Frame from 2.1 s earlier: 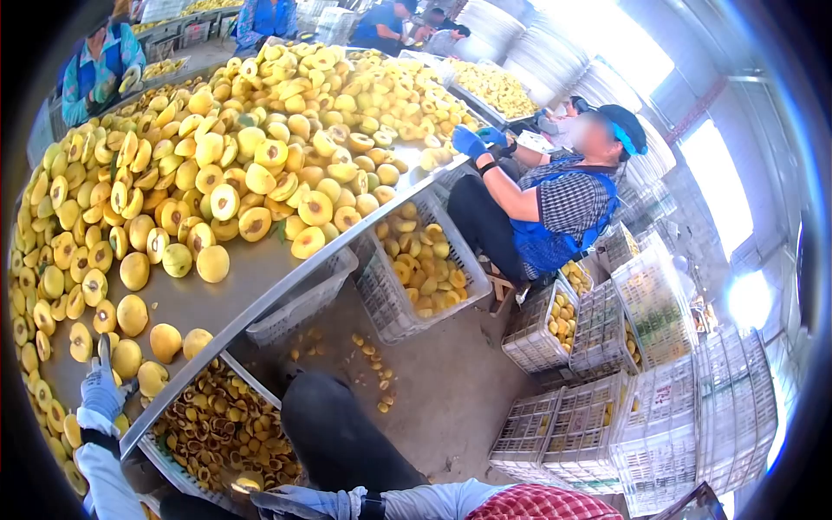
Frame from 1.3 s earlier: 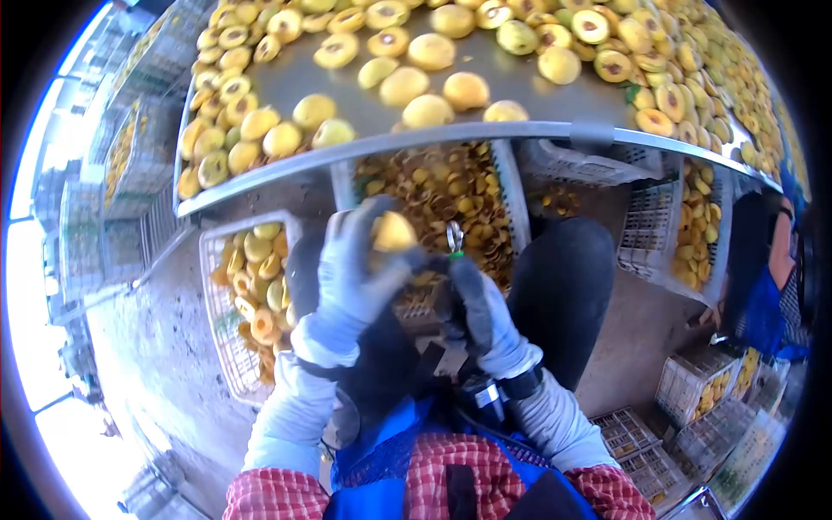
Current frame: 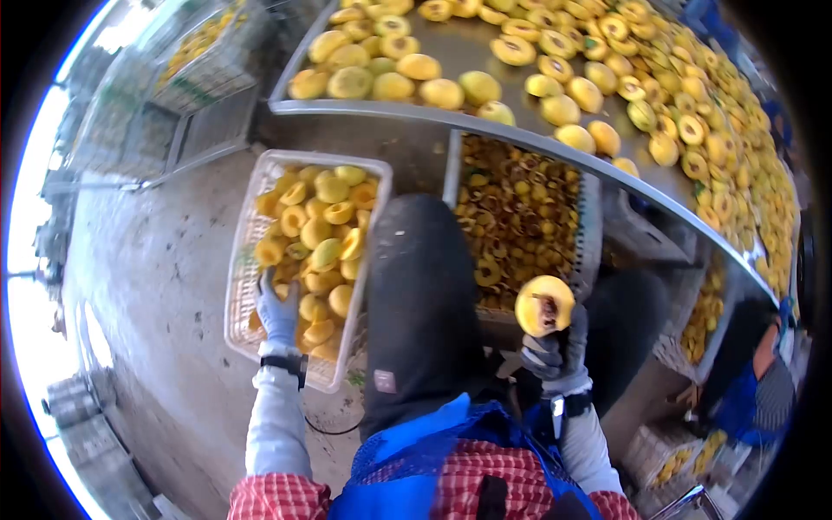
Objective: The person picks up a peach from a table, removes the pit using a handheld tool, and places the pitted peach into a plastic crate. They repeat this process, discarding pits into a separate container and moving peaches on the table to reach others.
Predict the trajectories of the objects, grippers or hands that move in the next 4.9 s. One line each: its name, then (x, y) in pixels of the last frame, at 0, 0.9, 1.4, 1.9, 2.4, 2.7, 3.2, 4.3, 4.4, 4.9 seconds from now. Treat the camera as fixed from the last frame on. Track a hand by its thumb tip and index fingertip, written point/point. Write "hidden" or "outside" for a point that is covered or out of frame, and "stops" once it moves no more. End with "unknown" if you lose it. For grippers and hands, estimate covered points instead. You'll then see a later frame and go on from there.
green-collared pitting tool: hidden (613, 268) (592, 295) (582, 311) (577, 316) (585, 326) (596, 298) (579, 310) (583, 312) (574, 310)
yellow peach half: (545, 305) (575, 250) (569, 267) (586, 286) (585, 287) (600, 297) (575, 290) (552, 289) (549, 289) (550, 307)
left hand: (295, 284)/(270, 267) (577, 236)/(568, 226) (576, 248)/(568, 235) (589, 278)/(580, 253) (593, 276)/(585, 266) (605, 279)/(599, 283) (559, 264)/(567, 262) (545, 301)/(565, 261) (543, 301)/(560, 261) (542, 317)/(565, 275)
right hand: (583, 306)/(536, 309) (599, 277)/(611, 252) (579, 305)/(588, 297) (576, 323)/(572, 312) (573, 325)/(562, 315) (595, 315)/(578, 352) (580, 306)/(577, 298) (579, 329)/(583, 305) (584, 331)/(589, 308) (576, 323)/(579, 303)

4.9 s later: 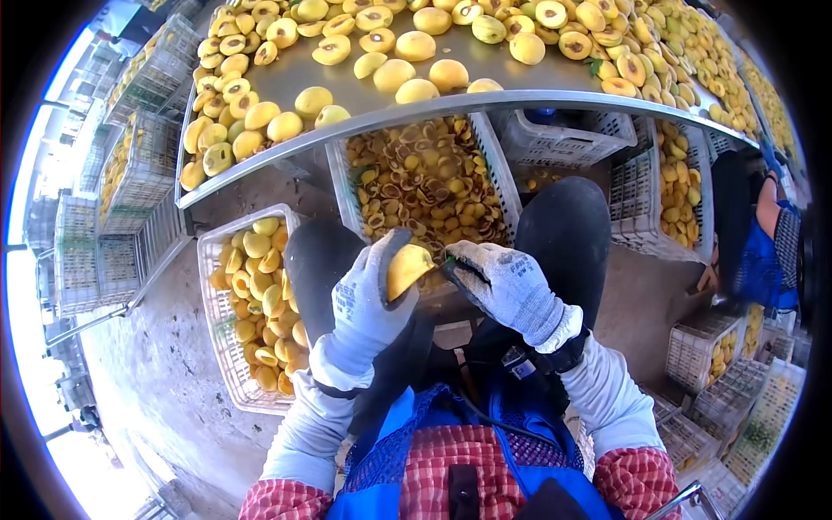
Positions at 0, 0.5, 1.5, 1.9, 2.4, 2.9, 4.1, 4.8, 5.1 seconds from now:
green-collared pitting tool: (450, 260) (443, 265) (461, 262) (481, 200) (436, 269) (442, 230) (453, 250) (453, 264) (451, 249)
yellow peach half: (408, 269) (384, 277) (426, 286) (412, 296) hidden hidden hidden hidden hidden
yellow peach half: (285, 126) (285, 126) (285, 126) (285, 126) (285, 126) hidden (425, 224) (427, 240) (282, 267)
left hand: (411, 282)/(403, 232) (392, 283)/(390, 256) (430, 297)/(437, 276) (405, 302)/(413, 299) (265, 361)/(248, 352) (290, 135)/(273, 108) (420, 226)/(413, 200) (398, 218)/(433, 218) (273, 260)/(270, 246)
right hand: (456, 272)/(456, 250) (454, 279)/(444, 248) (471, 269)/(455, 252) (492, 211)/(486, 181) (450, 261)/(426, 280) (441, 242)/(433, 224) (453, 272)/(448, 244) (466, 256)/(444, 286) (467, 247)/(447, 280)

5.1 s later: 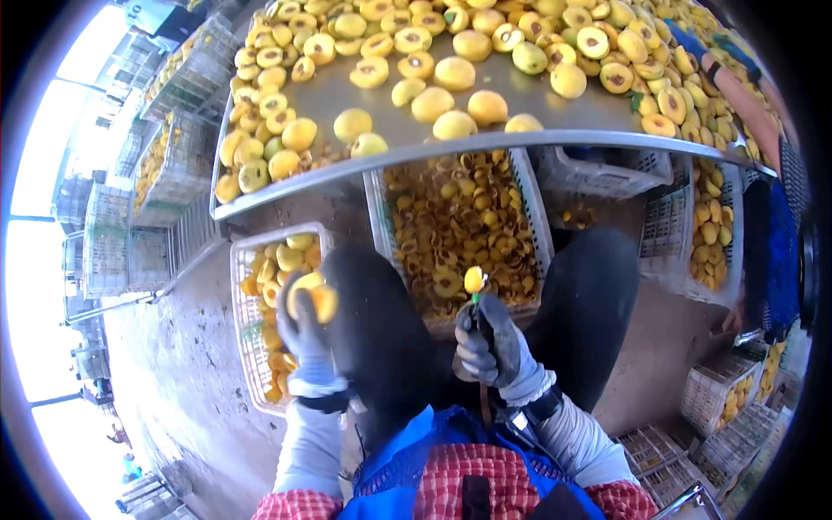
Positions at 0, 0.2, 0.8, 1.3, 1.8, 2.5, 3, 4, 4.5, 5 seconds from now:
green-collared pitting tool: (476, 298) (468, 290) (494, 251) (493, 246) (506, 272) (483, 313) (486, 305) (489, 311) (498, 317) (469, 349)
greenish-yellow peach half: (369, 147) (369, 147) (408, 158) (454, 254) (439, 262) (470, 287) (472, 283) (472, 289) (499, 295) (474, 308)
left hand: (304, 292)/(301, 276) (303, 252)/(283, 238) (424, 188)/(414, 134) (432, 241)/(451, 227) (418, 257)/(444, 254) (459, 276)/(470, 267) (462, 276)/(469, 258) (464, 285)/(466, 267) (497, 287)/(499, 277) (457, 283)/(492, 298)
right hand: (491, 297)/(469, 327) (479, 293)/(460, 320) (501, 252)/(479, 273) (465, 265)/(473, 252) (496, 292)/(495, 275) (474, 330)/(473, 312) (473, 325)/(474, 303) (484, 323)/(480, 298) (501, 311)/(477, 352) (484, 333)/(468, 380)

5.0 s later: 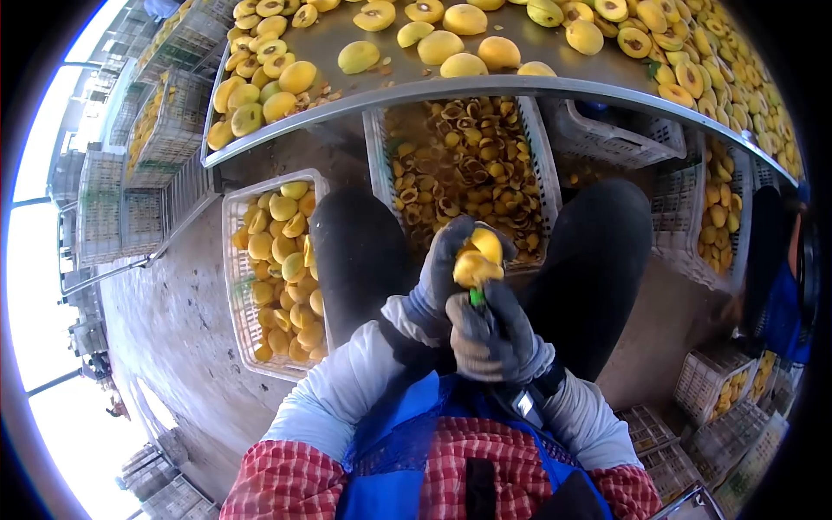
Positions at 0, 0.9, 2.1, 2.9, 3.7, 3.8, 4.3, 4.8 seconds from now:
green-collared pitting tool: (476, 295) (432, 266) (514, 171) (495, 245) (486, 259) (476, 260) (451, 271) (602, 230)
greenish-yellow peach half: (359, 56) (359, 56) (472, 177) (455, 222) (482, 230) (474, 233) (314, 260) hidden
left hand: (463, 221)/(501, 241) (305, 348)/(294, 343) (478, 156)/(476, 134) (452, 216)/(451, 200) (475, 202)/(500, 198) (460, 204)/(487, 200) (306, 261)/(290, 242) (267, 188)/(248, 170)
right hand: (493, 278)/(473, 332) (445, 257)/(427, 288) (490, 179)/(491, 174) (489, 257)/(484, 234) (500, 246)/(480, 290) (489, 248)/(471, 288) (468, 257)/(449, 300) (604, 244)/(528, 246)

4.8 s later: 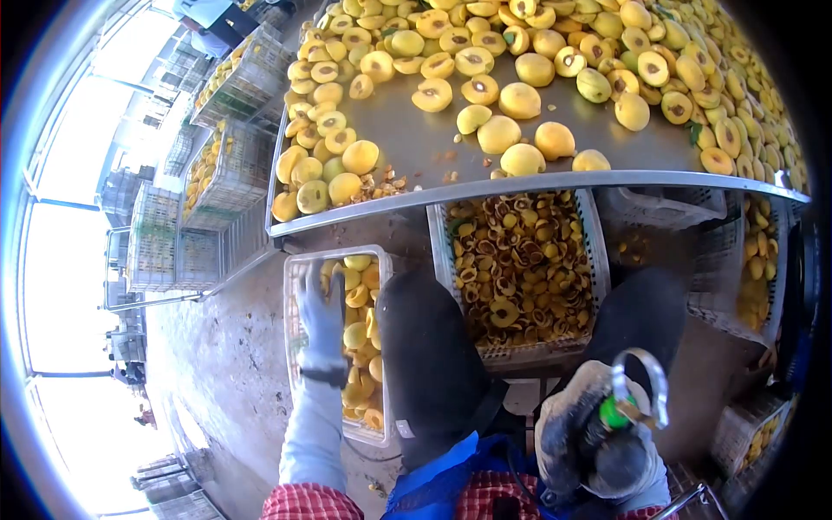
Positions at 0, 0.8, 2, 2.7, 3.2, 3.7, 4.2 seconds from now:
green-collared pitting tool: (616, 411) (581, 286) (529, 357) (535, 326) (555, 294) (572, 303) (542, 342)
yellow peach half: (360, 156) hidden (538, 321) hidden hidden hidden hidden
yellow peach half: (499, 134) (499, 134) (499, 134) (499, 134) (508, 129) (546, 277) (528, 320)
left hand: (339, 276)/(319, 257) (395, 150)/(369, 145) (524, 308)/(530, 288) (348, 343)/(337, 336) (532, 140)/(500, 118) (553, 267)/(554, 233) (528, 330)/(534, 289)
right hand: (611, 428)/(566, 413) (584, 288)/(562, 311) (545, 340)/(522, 383) (547, 318)/(522, 353) (562, 293)/(536, 318) (562, 311)/(562, 313) (536, 354)/(522, 363)

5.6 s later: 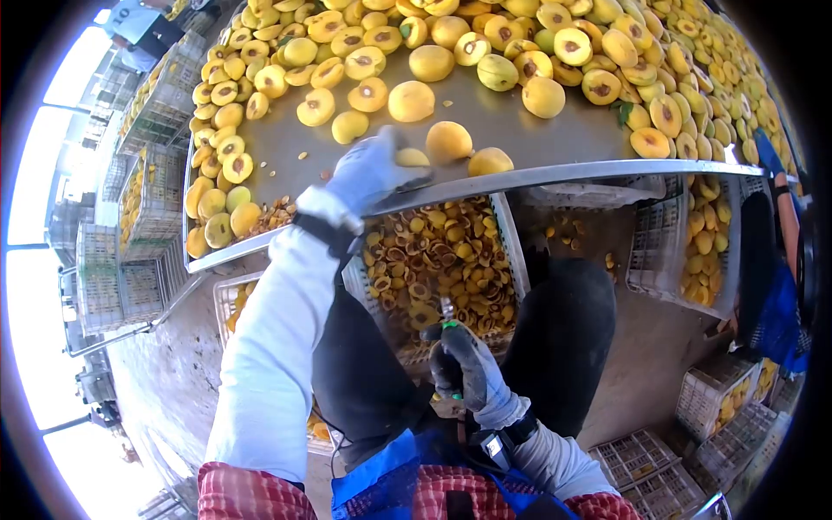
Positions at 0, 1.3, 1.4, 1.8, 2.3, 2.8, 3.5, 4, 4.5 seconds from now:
green-collared pitting tool: (450, 324) (447, 368) (448, 367) (442, 366) (441, 365) (432, 389) (411, 412) (413, 403) (449, 193)
yellow peach half: (411, 161) (427, 346) (428, 346) (421, 349) (424, 353) (427, 352) (406, 366) (279, 378) hidden
left hand: (428, 175)/(397, 146) (424, 342)/(426, 319) (424, 343)/(428, 320) (420, 351)/(411, 320) (418, 350)/(434, 328) (441, 354)/(442, 331) (418, 373)/(424, 352) (257, 380)/(264, 357) (302, 215)/(283, 172)
right hand: (455, 328)/(429, 334) (441, 381)/(439, 367) (438, 382)/(436, 368) (435, 385)/(430, 364) (429, 379)/(425, 377) (445, 374)/(429, 412) (424, 392)/(403, 431) (426, 391)/(411, 429) (454, 201)/(436, 254)

